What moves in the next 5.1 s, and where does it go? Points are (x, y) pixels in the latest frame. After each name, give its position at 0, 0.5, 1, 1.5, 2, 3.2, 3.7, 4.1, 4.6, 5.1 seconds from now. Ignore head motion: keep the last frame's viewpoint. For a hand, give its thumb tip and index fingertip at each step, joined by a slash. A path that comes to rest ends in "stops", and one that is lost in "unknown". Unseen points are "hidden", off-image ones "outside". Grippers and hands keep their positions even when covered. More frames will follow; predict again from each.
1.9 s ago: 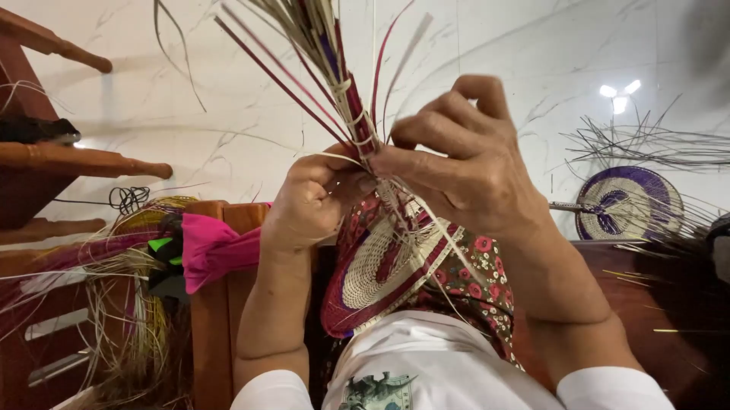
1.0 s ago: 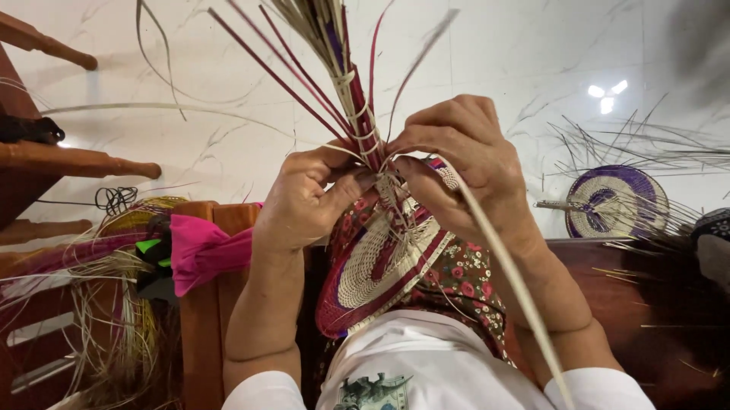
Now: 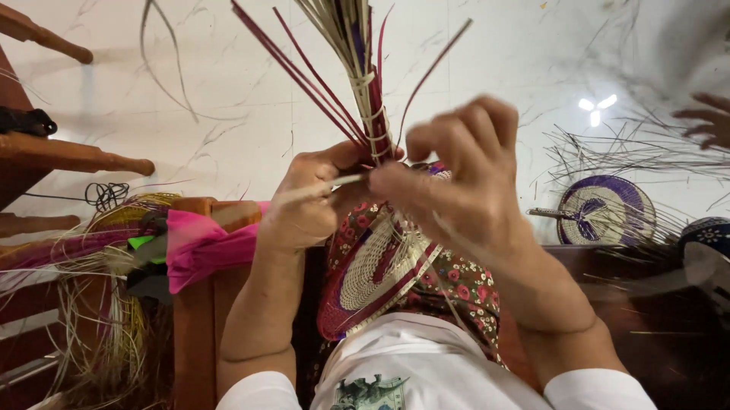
red and cream woven fan with unfinished straw handle: (386, 188) (391, 190) (389, 194) (386, 190) (373, 187) (381, 188) (402, 187) (404, 191) (402, 201) (410, 193)
left hand: (384, 189)/(393, 157) (385, 181)/(394, 161) (380, 180)/(391, 170) (367, 178)/(384, 161) (357, 176)/(369, 166) (363, 175)/(372, 168) (386, 172)/(397, 164) (393, 178)/(415, 161) (398, 194)/(420, 170) (402, 186)/(412, 174)
right hand: (357, 186)/(374, 164) (389, 216)/(392, 201) (412, 228)/(402, 208) (382, 190)/(380, 184) (391, 228)/(380, 221) (397, 207)/(391, 205) (421, 196)/(424, 178) (443, 210)/(438, 189) (406, 138)/(408, 140) (401, 200)/(410, 185)

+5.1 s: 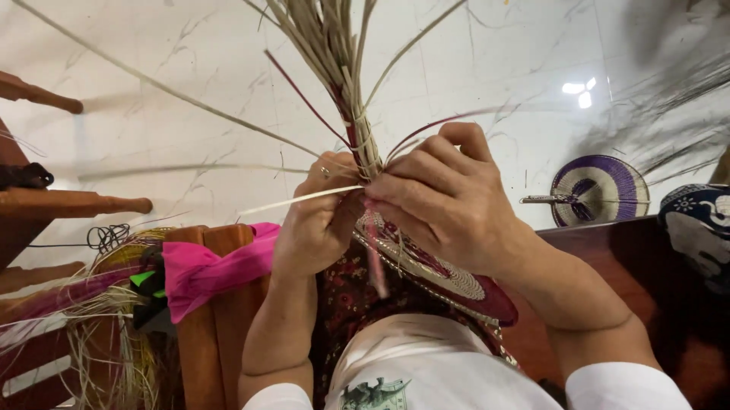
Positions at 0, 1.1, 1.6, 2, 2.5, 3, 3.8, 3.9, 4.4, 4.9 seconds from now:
red and cream woven fan with unfinished straw handle: (374, 196) (382, 195) (380, 199) (379, 200) (366, 202) (357, 203) (344, 209) (355, 212) (342, 193) (346, 194)
left hand: (370, 191)/(378, 178) (364, 190)/(394, 179) (375, 195)/(380, 181) (374, 192)/(369, 211) (356, 215)/(363, 216) (350, 201)/(365, 185) (332, 207)/(352, 191) (335, 211)/(355, 176) (335, 192)/(338, 177) (316, 198)/(327, 214)
right hand: (363, 203)/(369, 188) (401, 274)/(400, 278) (398, 221)/(388, 181) (383, 206)/(370, 210) (369, 210)/(355, 202) (372, 223)/(358, 221) (364, 169)/(368, 175) (354, 156)/(359, 159) (329, 185)/(330, 169) (319, 190)/(343, 173)

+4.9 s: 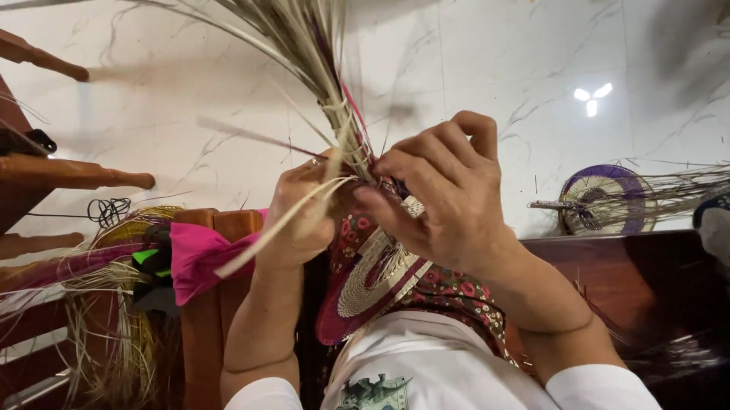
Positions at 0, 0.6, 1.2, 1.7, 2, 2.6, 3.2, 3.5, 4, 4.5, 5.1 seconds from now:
red and cream woven fan with unfinished straw handle: (374, 191) (380, 186) (382, 183) (388, 186) (385, 182) (389, 181) (409, 177) (406, 176) (405, 172) (406, 177) (408, 179)
left hand: (340, 192)/(348, 210) (360, 182)/(371, 192) (380, 188)/(379, 178) (376, 178)/(386, 164) (370, 175)/(379, 184) (381, 167)/(391, 158) (403, 161)/(407, 167) (402, 156)/(404, 159) (402, 168)/(418, 164) (385, 160)/(396, 169) (396, 171)/(402, 155)
right hand: (353, 187)/(379, 171) (367, 168)/(394, 166) (377, 173)/(351, 142) (392, 197)/(394, 182) (383, 215)/(372, 202) (388, 192)/(384, 180) (427, 166)/(420, 165) (413, 184)/(407, 187) (415, 158)/(410, 137) (422, 179)/(416, 161) (413, 186)/(412, 188)

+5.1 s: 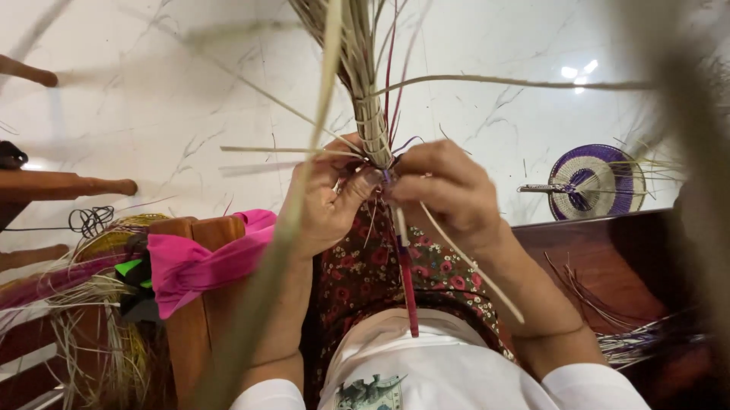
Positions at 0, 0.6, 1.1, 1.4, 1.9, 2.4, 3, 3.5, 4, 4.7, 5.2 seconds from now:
red and cream woven fan with unfinished straw handle: (388, 180) (365, 172) (364, 196) (368, 201) (365, 192) (360, 188) (370, 182) (374, 183) (376, 183) (380, 185) (380, 188)
left hand: (374, 172)/(380, 155) (359, 168)/(360, 162) (346, 181)/(365, 167) (356, 190)/(372, 171) (356, 177)/(359, 158) (354, 172)/(367, 157) (365, 179)/(377, 167) (359, 180)/(368, 165) (367, 171)/(373, 160) (357, 189)/(363, 169) (356, 184)/(369, 170)
right hand: (393, 187)/(391, 189) (374, 208)/(354, 177) (386, 182)/(380, 171) (363, 136)/(353, 137) (355, 178)/(354, 161) (374, 242)/(359, 236) (382, 152)/(357, 151) (379, 150)/(377, 139) (369, 136)/(372, 131) (376, 157)/(382, 147) (392, 144)/(396, 157)

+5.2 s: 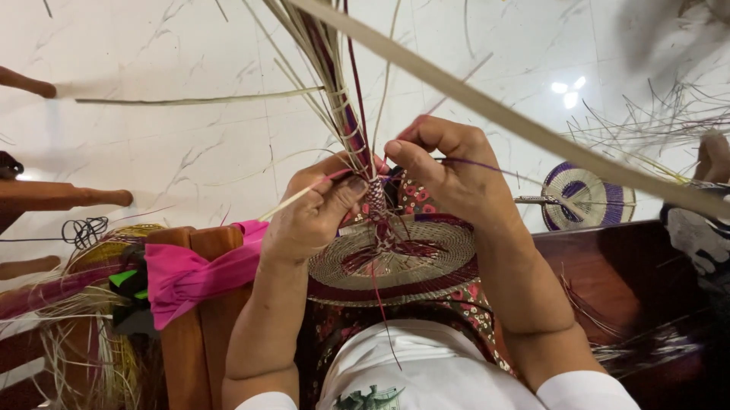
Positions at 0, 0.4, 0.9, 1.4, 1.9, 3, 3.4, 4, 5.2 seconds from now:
left hand: (353, 190)/(366, 177) (362, 177)/(375, 171) (373, 179)/(379, 195) (375, 187)/(380, 201) (369, 176)/(377, 185) (378, 178)/(369, 206) (369, 181)/(372, 203) (370, 183)/(376, 182) (369, 193)/(374, 188)
right hand: (388, 151)/(392, 163) (395, 178)/(385, 176) (387, 207)/(378, 207) (384, 168)/(377, 163) (387, 169)/(392, 170) (381, 180)/(377, 176) (395, 154)/(388, 153) (413, 150)/(390, 156) (389, 159)/(394, 162)

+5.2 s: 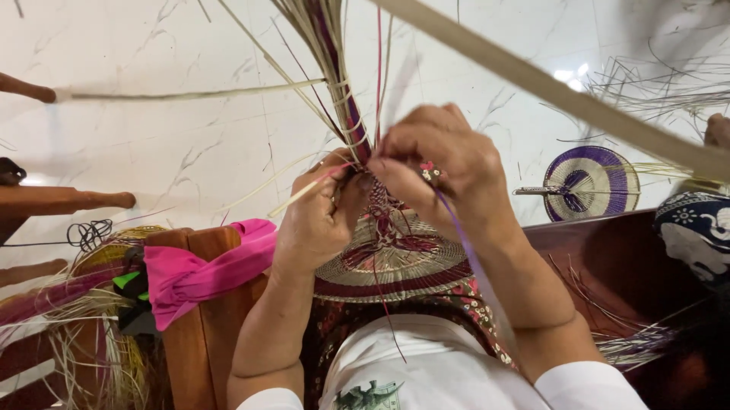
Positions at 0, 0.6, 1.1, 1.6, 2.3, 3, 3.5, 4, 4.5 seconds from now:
red and cream woven fan with unfinished straw handle: (376, 191) (373, 189) (381, 197) (349, 195) (340, 191) (346, 191) (340, 191) (316, 188) (313, 195)
left hand: (363, 192)/(368, 186) (363, 177)/(373, 196) (367, 183)/(389, 176) (331, 192)/(343, 176) (331, 184)/(344, 161) (339, 185)/(351, 177) (340, 192)/(344, 164) (322, 195)/(327, 186) (299, 185)/(310, 174)
right hand: (378, 158)/(384, 160) (382, 200)/(372, 183) (413, 216)/(439, 177) (370, 171)/(368, 174) (334, 199)/(345, 175) (362, 220)/(362, 216) (341, 203)/(328, 197) (314, 212)/(306, 185) (343, 200)/(322, 196)

